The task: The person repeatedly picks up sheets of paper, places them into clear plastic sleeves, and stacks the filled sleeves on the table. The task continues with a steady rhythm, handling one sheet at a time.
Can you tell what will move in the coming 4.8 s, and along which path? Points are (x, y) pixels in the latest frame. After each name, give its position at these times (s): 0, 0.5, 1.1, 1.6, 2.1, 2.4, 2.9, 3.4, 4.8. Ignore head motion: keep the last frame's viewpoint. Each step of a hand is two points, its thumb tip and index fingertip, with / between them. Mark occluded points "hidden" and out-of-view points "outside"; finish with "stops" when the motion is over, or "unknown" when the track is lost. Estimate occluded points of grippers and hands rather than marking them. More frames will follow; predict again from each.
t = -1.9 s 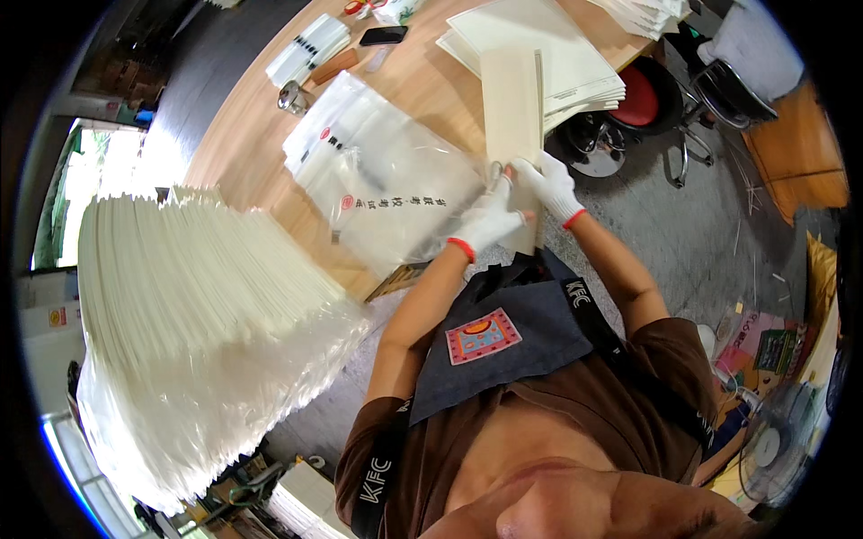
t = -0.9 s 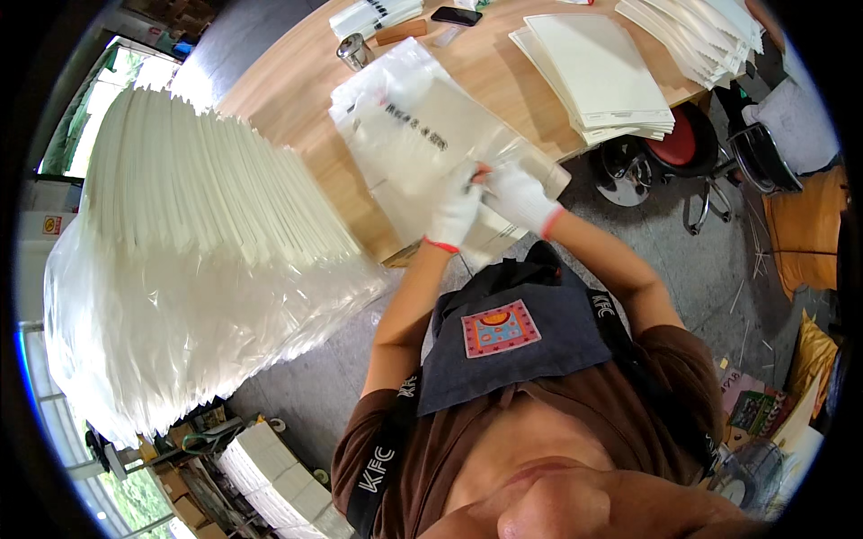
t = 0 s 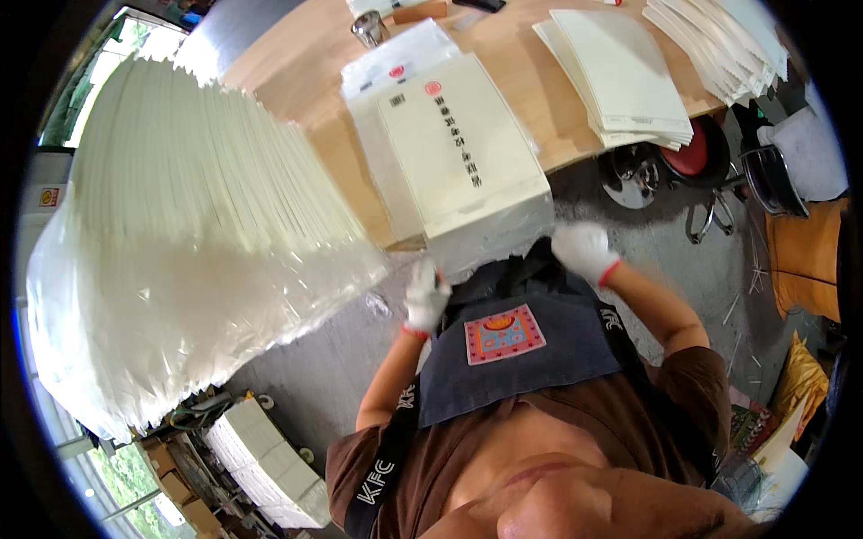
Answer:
cream paper sheet: (460, 143) (459, 142) (49, 188) hidden hidden hidden hidden hidden hidden
clear printed plastic sleeve: (465, 162) (465, 156) (68, 209) hidden hidden hidden hidden hidden hidden
clear printed plastic sleeve: (384, 101) (384, 101) (384, 101) (384, 101) (384, 101) (451, 117) (473, 100) (464, 95) (527, 106)
left hand: (434, 278)/(433, 275) (415, 220)/(417, 222) unknown
right hand: (565, 252)/(569, 251) (543, 226)/(543, 238) (181, 78)/(182, 70) (115, 123)/(158, 132) (542, 185)/(536, 204) (547, 218)/(541, 234) (555, 229)/(550, 244) (467, 132)/(464, 146) (614, 125)/(617, 119)

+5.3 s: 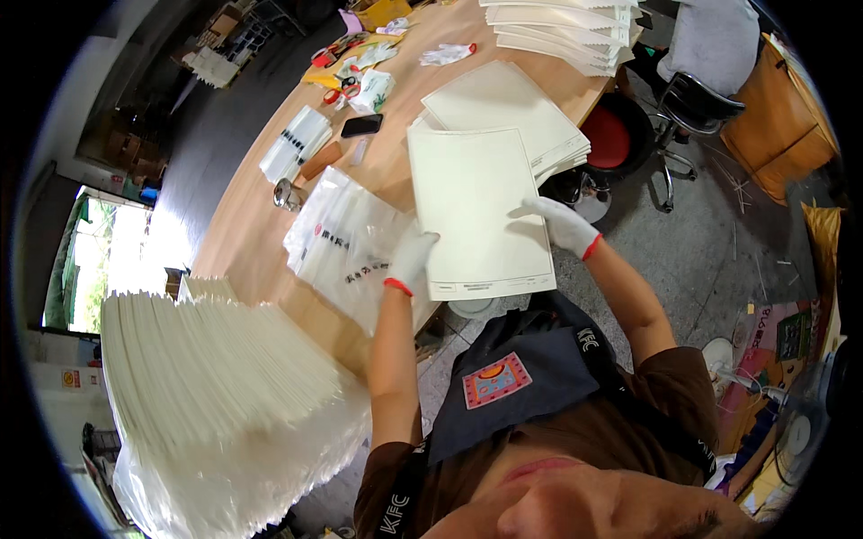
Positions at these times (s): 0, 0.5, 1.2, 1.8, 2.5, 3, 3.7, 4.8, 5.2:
cream paper sheet: (480, 213) (450, 219) (388, 241) (408, 297) (405, 267) (255, 307) hidden hidden hidden
clear printed plastic sleeve: (371, 256) (367, 281) (353, 275) (393, 295) (410, 282) (245, 368) hidden hidden hidden
clear printed plastic sleeve: hidden hidden hidden (311, 277) (311, 277) (311, 277) (311, 277) (369, 265) (402, 256)
left hand: (448, 237)/(452, 229) (347, 246)/(352, 225) (473, 259)/(476, 244) (423, 370)/(419, 376) (428, 361)/(435, 368) (270, 429)/(260, 425) (211, 533)/outside (339, 254)/(334, 242) (477, 292)/(480, 278)
right hand: (530, 204)/(514, 211) (515, 249)/(516, 235) (439, 274)/(435, 258) (512, 291)/(518, 285) (510, 259)/(514, 259) (371, 287)/(353, 284) (122, 348)/(149, 360) (430, 266)/(443, 265) (435, 288)/(434, 274)

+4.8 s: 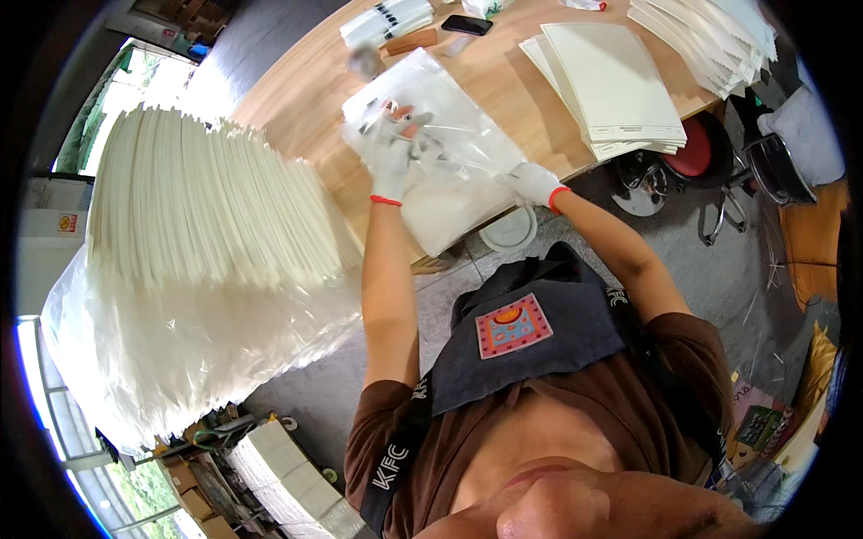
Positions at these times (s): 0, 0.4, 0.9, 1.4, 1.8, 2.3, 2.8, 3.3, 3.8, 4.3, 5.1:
cream paper sheet: (611, 81) (611, 81) (617, 81) (580, 155) (584, 148) (521, 174) (492, 169) (485, 200) (480, 164) (429, 120) hidden
clear printed plastic sleeve: (434, 151) (478, 153) (449, 132) (443, 149) (458, 156) (420, 135) (472, 157) (483, 198) (485, 181) (439, 139) hidden
left hand: (413, 125)/(412, 112) (546, 217)/(556, 204) (519, 152)/(526, 146) (541, 165)/(547, 159) (514, 144)/(502, 118) (504, 227)/(501, 205) (512, 190)/(518, 181) (465, 288)/(457, 291) (450, 301)/(445, 299) (438, 212)/(433, 210) (226, 380)/(196, 392)
right hand: (495, 177)/(506, 183) (494, 199)/(497, 186) (598, 139)/(599, 129) (619, 173)/(611, 165) (598, 191)/(604, 191) (545, 171)/(535, 167) (523, 211)/(519, 186) (573, 243)/(578, 241) (594, 237)/(597, 241) (506, 183)/(490, 185) (125, 150)/(157, 177)

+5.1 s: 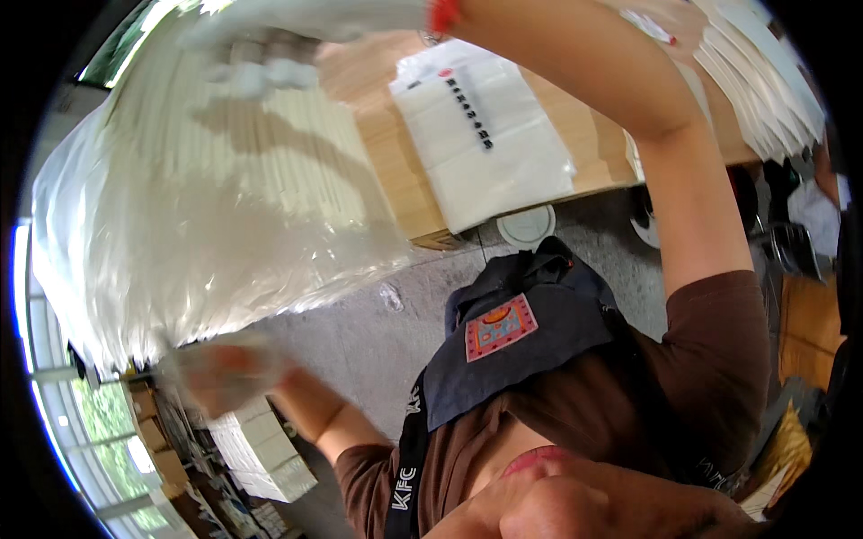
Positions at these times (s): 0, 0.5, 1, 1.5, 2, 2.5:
cream paper sheet: (665, 108) (665, 108) (665, 108) (665, 108) (664, 111) (626, 162)
clear printed plastic sleeve: (485, 137) (474, 131) (483, 133) (534, 144) (511, 112) (497, 113)
left hand: (222, 319)/(184, 327) (493, 186)/(487, 186) (459, 99)/(460, 94) (586, 223)/(601, 216) (542, 159)/(545, 155) (579, 164)/(582, 154)
right hand: (171, 38)/(196, 78) (537, 203)/(530, 218) (534, 172)/(538, 169) (518, 189)/(514, 178) (637, 158)/(638, 143) (615, 200)/(619, 186)

